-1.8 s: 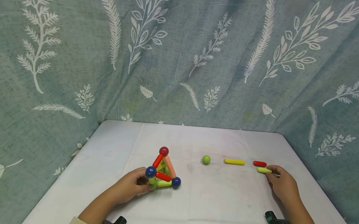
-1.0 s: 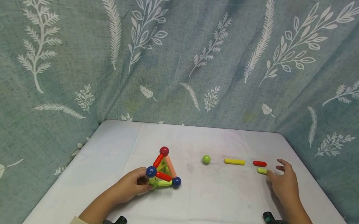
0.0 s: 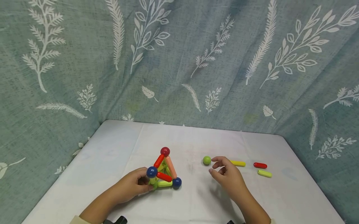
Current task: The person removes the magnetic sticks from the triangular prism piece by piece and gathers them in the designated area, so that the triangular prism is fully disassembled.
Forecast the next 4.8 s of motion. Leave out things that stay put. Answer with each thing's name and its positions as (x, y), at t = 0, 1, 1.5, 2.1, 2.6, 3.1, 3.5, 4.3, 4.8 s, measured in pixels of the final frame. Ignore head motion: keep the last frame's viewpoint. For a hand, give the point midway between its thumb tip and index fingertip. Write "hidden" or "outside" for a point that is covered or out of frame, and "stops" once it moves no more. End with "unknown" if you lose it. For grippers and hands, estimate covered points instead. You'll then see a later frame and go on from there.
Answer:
short red magnetic stick: (164, 177) (164, 176) (164, 176) (166, 172) (164, 179) (166, 177) (177, 175) (221, 167) (241, 169)
right hand: (203, 165) (160, 173) (159, 176) (159, 172) (158, 177) (161, 176) (172, 173) (215, 167) (236, 169)

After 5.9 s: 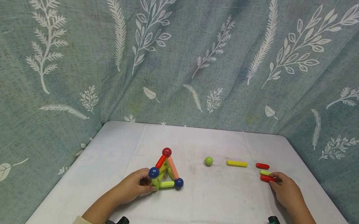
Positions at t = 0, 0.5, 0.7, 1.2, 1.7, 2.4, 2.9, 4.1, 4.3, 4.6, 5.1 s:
long peach magnetic stick: (173, 167) (173, 167) (173, 167) (173, 167) (173, 167) (172, 167) (176, 160) (183, 165) (193, 166) (210, 168) (233, 171)
right hand: (263, 178) (267, 176) (264, 174) (211, 178) (178, 177) (168, 177) (174, 165) (182, 164) (191, 165) (208, 166) (230, 168)

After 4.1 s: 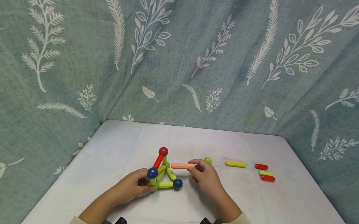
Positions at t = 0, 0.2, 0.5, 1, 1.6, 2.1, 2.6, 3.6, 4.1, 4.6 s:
long peach magnetic stick: (182, 166) (192, 167) (209, 168) (232, 171) (238, 169) stops
blue magnetic ball: (177, 184) (177, 184) (177, 184) (177, 184) (177, 184) (177, 184) (177, 184) (178, 183) (185, 172) (186, 171)
short light green magnetic stick: (165, 185) (165, 185) (165, 185) (165, 185) (165, 185) (165, 185) (165, 185) (165, 185) (176, 182) (176, 181)
short light green magnetic stick: (171, 174) (171, 174) (171, 174) (171, 174) (171, 174) (171, 174) (171, 174) (171, 174) (178, 169) (178, 168)
right hand: (181, 165) (190, 165) (207, 166) (229, 169) (237, 169) (238, 168) (232, 166) (168, 182) (174, 172) (175, 171)

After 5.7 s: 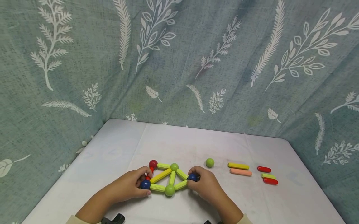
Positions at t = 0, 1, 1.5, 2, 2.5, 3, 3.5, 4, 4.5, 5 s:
blue magnetic ball: (192, 178) (204, 156) (201, 160) stops
short light green magnetic stick: (181, 185) (181, 185) (181, 185) (181, 185) (181, 185) (182, 186) (182, 183) (183, 186) (184, 189) (193, 187)
right hand: (182, 178) (195, 154) (193, 159) (194, 159) (180, 177) (174, 188) (174, 184) (177, 185) (178, 189) (188, 187)

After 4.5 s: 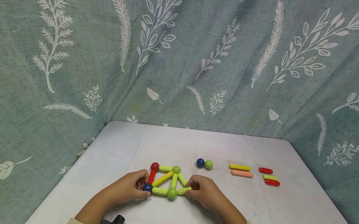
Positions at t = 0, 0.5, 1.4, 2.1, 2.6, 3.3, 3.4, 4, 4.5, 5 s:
short light green magnetic stick: (185, 190) (194, 189) (243, 188) (274, 192) stops
right hand: (179, 191) (189, 188) (236, 187) (268, 192) (272, 193) (258, 182) (242, 181) (183, 183) (178, 183) (181, 175)

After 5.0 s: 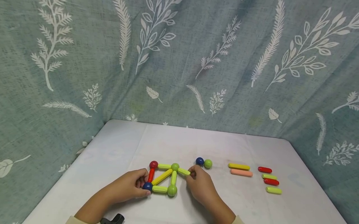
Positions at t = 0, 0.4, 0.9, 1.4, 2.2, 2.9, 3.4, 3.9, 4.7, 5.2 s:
short light green magnetic stick: (184, 172) (186, 168) (186, 169) (185, 174) (198, 176) (218, 181) (231, 183) (249, 186) (272, 193) (276, 195)
right hand: (181, 174) (179, 168) (180, 168) (180, 173) (193, 174) (213, 180) (226, 182) (244, 185) (268, 193) (273, 198)

